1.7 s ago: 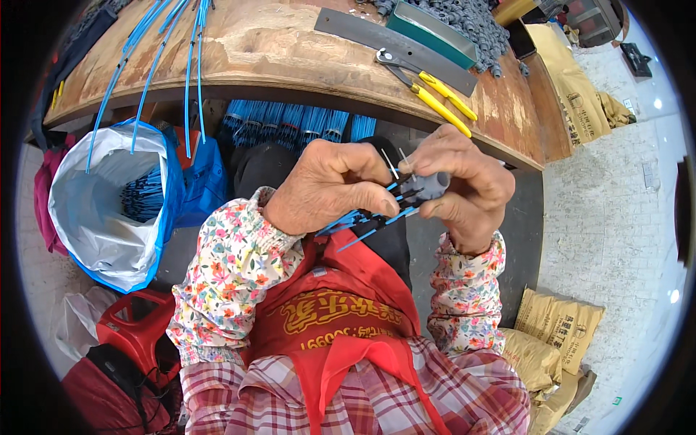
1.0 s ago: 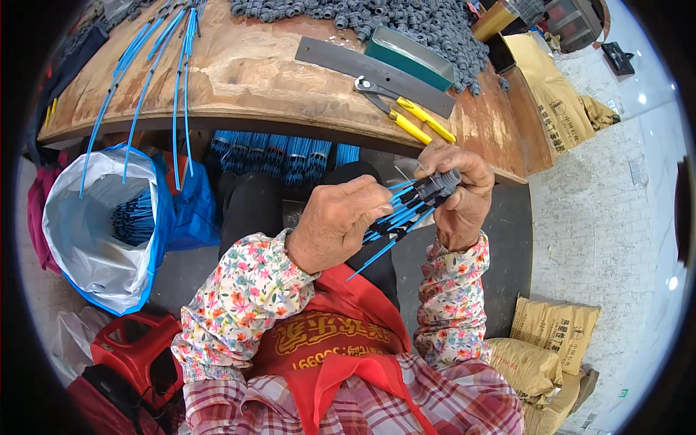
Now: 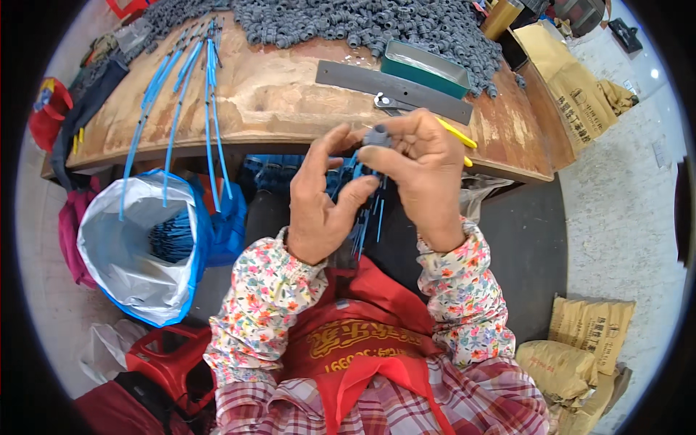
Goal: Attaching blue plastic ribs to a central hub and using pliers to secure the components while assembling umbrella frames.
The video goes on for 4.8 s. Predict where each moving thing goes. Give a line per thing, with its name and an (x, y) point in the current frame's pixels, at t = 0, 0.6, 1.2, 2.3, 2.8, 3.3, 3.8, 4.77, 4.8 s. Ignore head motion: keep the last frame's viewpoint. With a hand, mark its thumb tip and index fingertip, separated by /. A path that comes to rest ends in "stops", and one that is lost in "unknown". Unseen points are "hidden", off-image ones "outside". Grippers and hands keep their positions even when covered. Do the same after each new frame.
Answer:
blue umbrella rib bundle with grey hub: (368, 190) (278, 191) (268, 212) (297, 222) (308, 198) (306, 214) (319, 232) (333, 230) (336, 231)
yellow-handled pliers: (419, 120) (419, 120) (419, 120) (419, 120) (417, 120) (424, 170) (366, 262) (370, 245) (375, 247)
left hand: (366, 171)/(358, 146) (286, 160)/(289, 157) (234, 166)/(261, 172) (283, 202)/(295, 180) (289, 162)/(302, 153) (306, 181)/(320, 176) (337, 208)/(349, 201) stops
right hand: (363, 155)/(380, 129) (248, 226)/(294, 147) (292, 229)/(278, 199) (298, 207)/(308, 202) (416, 140)/(428, 128) (419, 202)/(421, 207) (404, 266)/(362, 282) (385, 272)/(402, 237) (390, 280)/(400, 248)

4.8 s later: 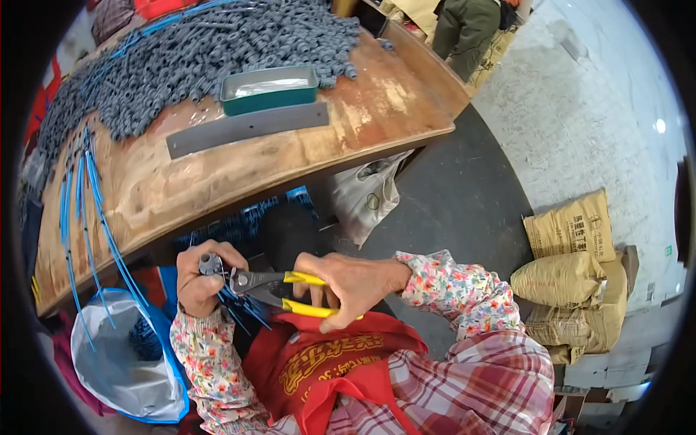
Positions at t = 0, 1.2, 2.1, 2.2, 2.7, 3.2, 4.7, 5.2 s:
blue umbrella rib bundle with grey hub: (235, 297) (239, 298) (228, 297) (229, 301) (225, 297) (243, 308) (234, 302) (235, 297)
yellow-handled pliers: (283, 290) (291, 274) (276, 300) (279, 302) (271, 300) (295, 328) (300, 308) (295, 282)
left hand: (219, 277)/(239, 259) (230, 268)/(245, 251) (221, 278)/(241, 259) (222, 280)/(241, 260) (218, 276)/(232, 257) (249, 309)/(249, 291) (248, 310)/(248, 283) (250, 296)/(248, 275)
right hand: (312, 313)/(309, 278) (319, 299)/(314, 262) (305, 299)/(306, 318) (309, 300)/(310, 318) (302, 307)/(305, 320) (335, 318)/(320, 347) (329, 334)/(320, 306) (328, 301)/(332, 271)

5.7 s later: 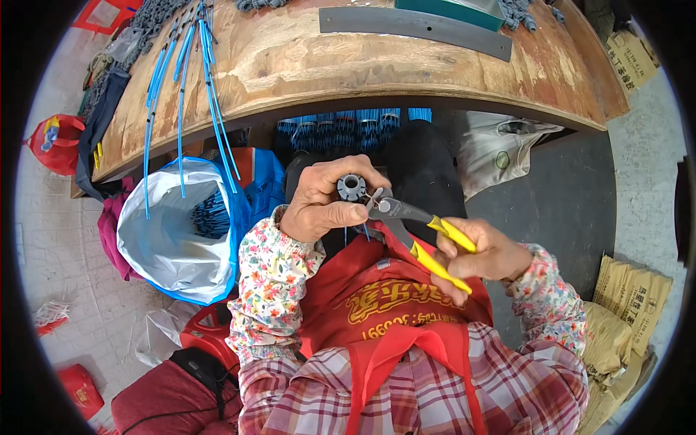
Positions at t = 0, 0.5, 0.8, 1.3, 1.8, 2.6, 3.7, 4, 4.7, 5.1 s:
blue umbrella rib bundle with grey hub: (353, 207) (353, 206) (352, 205) (345, 206) (345, 212) (352, 215) (350, 207) (354, 206) (351, 208) (271, 226)
yellow-handled pliers: (423, 234) (421, 239) (421, 226) (405, 242) (403, 247) (417, 232) (422, 220) (416, 219) (408, 76) (407, 60)
left hand: (370, 217)/(379, 188) (369, 218)/(380, 187) (367, 215)/(378, 185) (355, 216)/(371, 189) (356, 227)/(372, 195) (347, 211)/(369, 195) (342, 164)/(373, 181) (348, 156)/(375, 177) (350, 163)/(339, 147) (89, 178)/(106, 157)
right hand: (452, 281)/(441, 257) (436, 283)/(437, 254) (441, 262)/(449, 236) (423, 297)/(426, 260) (426, 257)/(417, 278) (435, 262)/(432, 260) (434, 251)/(444, 249) (425, 255)/(436, 246) (429, 109)/(436, 86) (376, 222)/(377, 204)

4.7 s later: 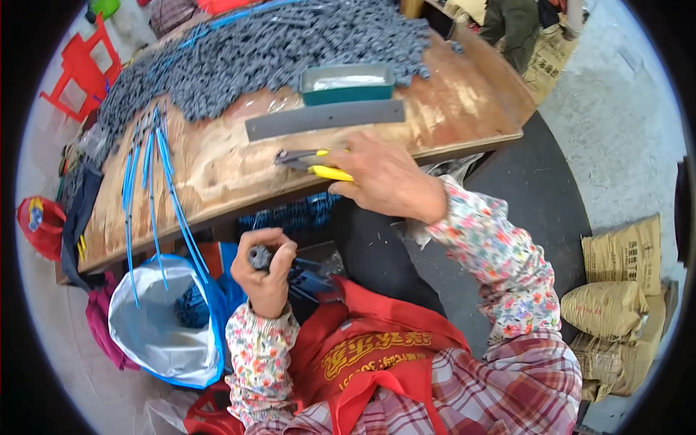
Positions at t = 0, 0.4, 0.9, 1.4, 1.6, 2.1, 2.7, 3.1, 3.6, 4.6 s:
blue umbrella rib bundle with grey hub: (296, 277) (226, 291) (276, 262) (464, 265) (454, 244) (341, 264) (260, 323) (279, 312) (288, 308) (299, 297)
yellow-handled pliers: (318, 163) (315, 149) stops
left hand: (287, 243)/(276, 232) (113, 263)/(121, 251) (49, 260)/(66, 266) (277, 255)/(314, 258) (330, 310)/(334, 299) (351, 296)/(331, 269) (278, 319)/(299, 310) (287, 299)/(308, 300) (300, 297)/(316, 290) (310, 306)/(315, 296)
right hand: (340, 185)/(341, 165) (318, 285)/(315, 271) (350, 340)/(331, 272) (443, 303)/(459, 248) (399, 273)/(412, 248) (330, 307)/(334, 261) (342, 313)/(322, 293) (322, 324)/(325, 313) (327, 307)/(335, 304) (337, 314)/(333, 303)

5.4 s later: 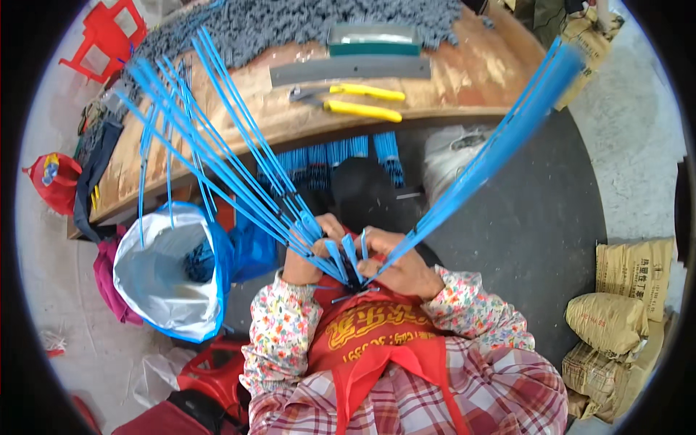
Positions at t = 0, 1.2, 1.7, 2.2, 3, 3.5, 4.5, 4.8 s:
blue umbrella rib bundle with grey hub: (332, 245) (313, 211) (310, 223) (264, 235) (319, 244) (306, 255) (242, 291) (248, 294)
grey plastic umbrella runner: hidden hidden outside (332, 193) (348, 244) (325, 256) (281, 271) (285, 274)
left hand: (333, 241)/(335, 243) (318, 220)/(332, 228) (313, 225)/(323, 233) (292, 242)/(310, 243) (330, 257)/(334, 243) (321, 259)/(333, 251) (272, 279)/(280, 259) (277, 283)/(283, 265)
right hand: (356, 267)/(357, 257) outside outside (359, 190)/(358, 184) (354, 261)/(352, 252) (348, 264)/(344, 258) (300, 292)/(306, 288) (302, 291)/(315, 287)

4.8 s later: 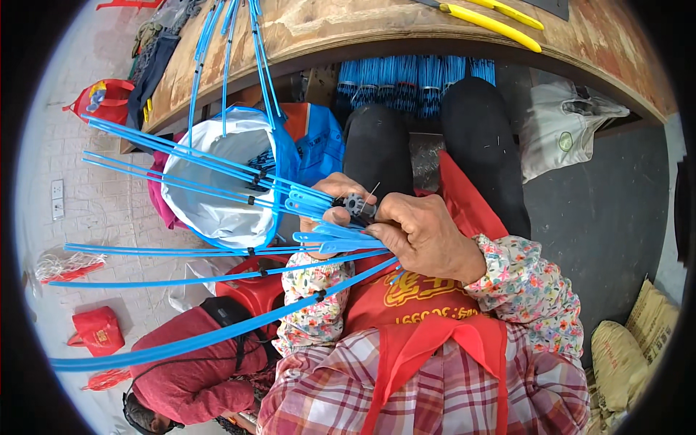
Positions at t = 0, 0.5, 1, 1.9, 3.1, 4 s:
blue umbrella rib bundle with grey hub: (302, 223) (304, 230) (319, 219) (384, 192) (399, 125) (470, 149)
grey plastic umbrella runner: (355, 204) (357, 210) (369, 203) (408, 191) (415, 162) (461, 184)
left hand: (342, 215)/(354, 192) (342, 233)/(357, 201) (347, 220)/(370, 178) (413, 215)/(399, 151) (428, 181)/(412, 134) (446, 224)/(440, 179)
right hand: (371, 229)/(389, 227) (373, 233)/(392, 227) (386, 229)/(396, 216) (418, 206)/(409, 186) (434, 198)/(449, 154) (463, 200)/(463, 170)

